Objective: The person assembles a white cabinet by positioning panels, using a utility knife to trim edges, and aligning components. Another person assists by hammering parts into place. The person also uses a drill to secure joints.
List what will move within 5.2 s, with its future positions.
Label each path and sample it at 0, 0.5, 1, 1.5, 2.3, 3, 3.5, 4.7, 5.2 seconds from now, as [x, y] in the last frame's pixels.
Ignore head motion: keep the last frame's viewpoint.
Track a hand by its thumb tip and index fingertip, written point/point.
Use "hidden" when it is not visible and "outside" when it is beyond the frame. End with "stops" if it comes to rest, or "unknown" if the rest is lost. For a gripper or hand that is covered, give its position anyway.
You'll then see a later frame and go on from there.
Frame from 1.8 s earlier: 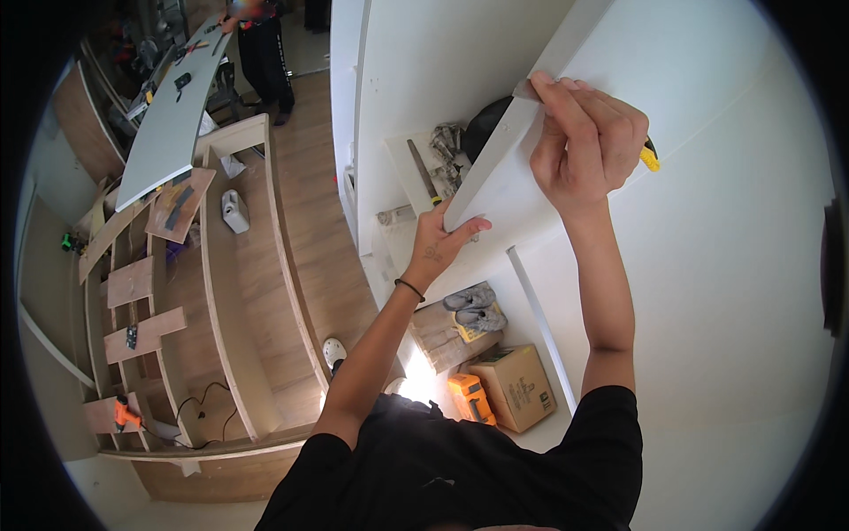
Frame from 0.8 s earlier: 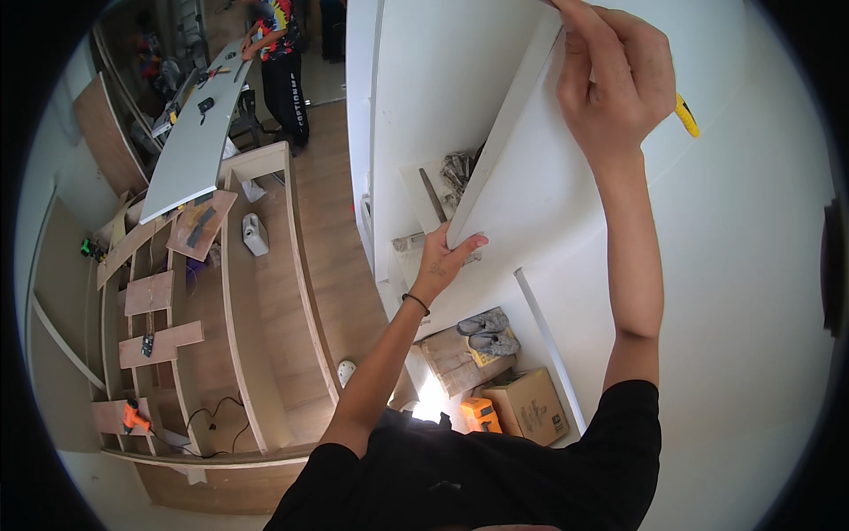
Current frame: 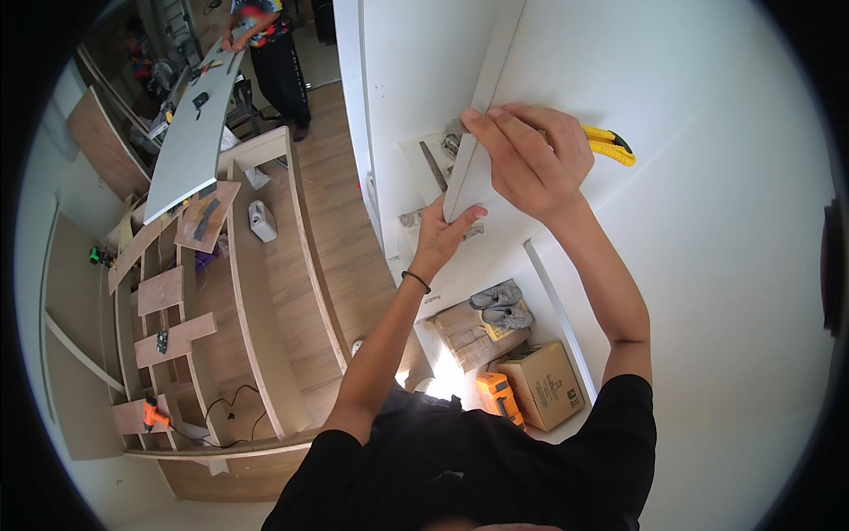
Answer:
yellow utility knife: [597, 142] [650, 83] [588, 133] [641, 92] [666, 80] [584, 205] [641, 115] [732, 51] [718, 14]
left hand: [483, 208]/[477, 200] [478, 209]/[473, 204] [476, 208]/[470, 204] [475, 208]/[471, 203] [478, 212]/[474, 202] [480, 150]/[454, 114] [472, 130]/[467, 122] [517, 19]/outside [485, 108]/[465, 121]
right hand: [490, 122]/[474, 105] [527, 17]/[499, 4] [480, 114]/[467, 104] [503, 32]/[487, 20] [524, 1]/outside [591, 181]/[591, 176] [606, 77]/[616, 64] outside unknown

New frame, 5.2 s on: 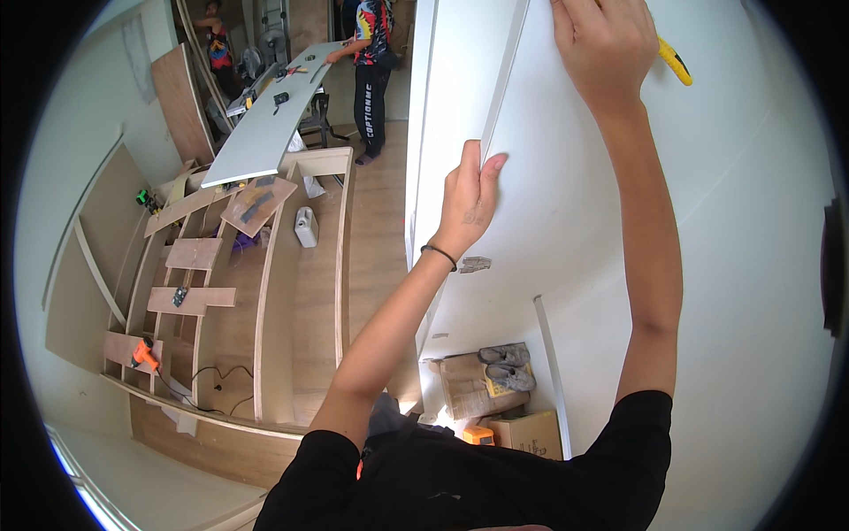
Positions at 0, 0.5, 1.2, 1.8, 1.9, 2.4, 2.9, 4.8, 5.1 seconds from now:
yellow utility knife: [669, 57] [633, 90] [650, 73] [596, 137] [614, 128] [682, 41] [678, 45] [576, 192] [559, 197]
left hand: [502, 155]/[488, 164] [502, 168]/[479, 175] [506, 188]/[488, 183] [506, 189]/[487, 182] [506, 190]/[486, 183] [538, 61]/[546, 77] [455, 266]/[451, 235] [340, 425]/[326, 418] [339, 431]/[324, 423]
right hand: outside [524, 55]/[509, 42] [519, 10]/outside [501, 120]/[487, 106] [510, 104]/[497, 93] outside outside [531, 136]/[514, 132] [510, 170]/[492, 166]

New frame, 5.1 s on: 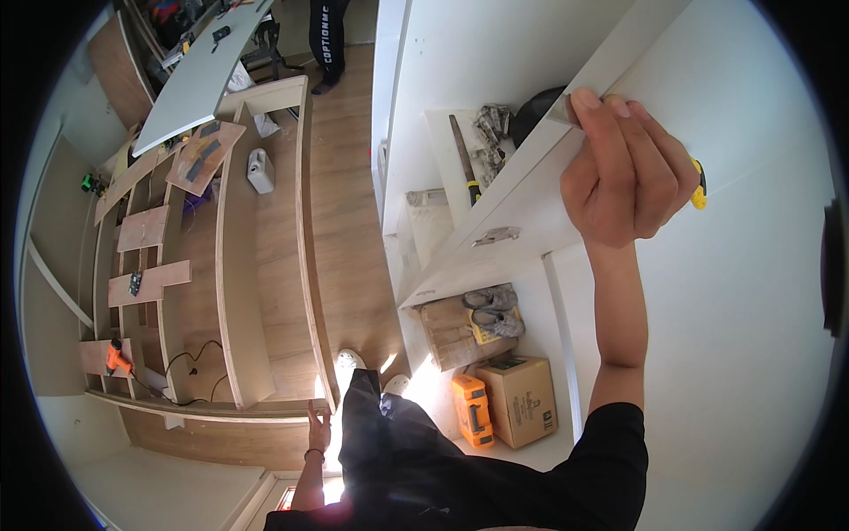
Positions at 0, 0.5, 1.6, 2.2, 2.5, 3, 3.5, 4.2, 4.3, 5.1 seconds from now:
yellow utility knife: [695, 183] [633, 116] [609, 95] [798, 161] [785, 159] [736, 180] [676, 278] hidden hidden [767, 115]
left hand: [325, 409]/[307, 400] [330, 415]/[312, 407] [332, 396]/[315, 386] [323, 412]/[306, 405] [330, 399]/[313, 390] [323, 411]/[306, 402] [342, 377]/[328, 363] [615, 67]/[585, 71] [607, 74]/[585, 77] outside
right hand: [602, 108]/[578, 95] [640, 111]/[630, 101] [642, 96]/[613, 76] [701, 23]/outside [703, 23]/outside [649, 80]/[620, 51] [573, 242]/[564, 241] [443, 416]/[451, 409] [442, 411]/[449, 407] [718, 131]/[740, 97]

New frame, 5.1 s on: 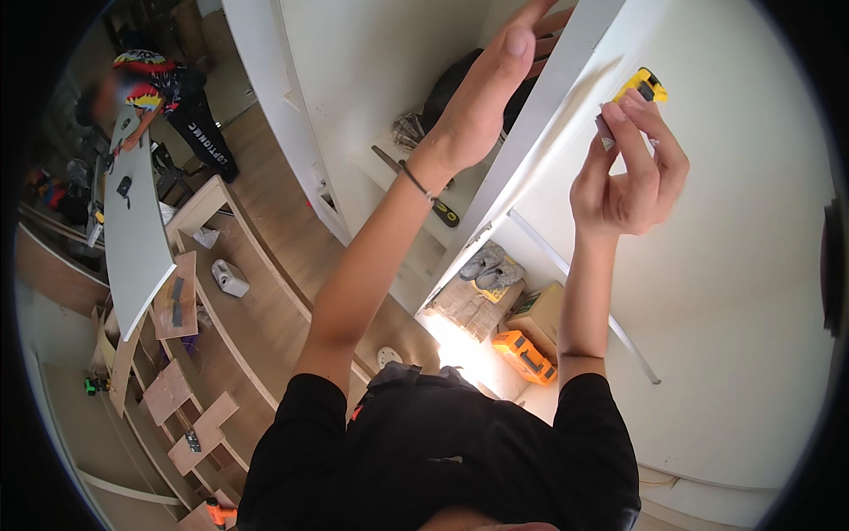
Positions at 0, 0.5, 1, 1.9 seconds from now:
yellow utility knife: [637, 93] [614, 61] [610, 117] [569, 164]
left hand: [528, 38]/outside [543, 5]/[596, 14] [575, 12]/[637, 75] [562, 11]/[642, 70]
right hand: [601, 115]/[612, 105] [608, 79]/[609, 69] [608, 111]/[610, 105] [581, 152]/[575, 148]

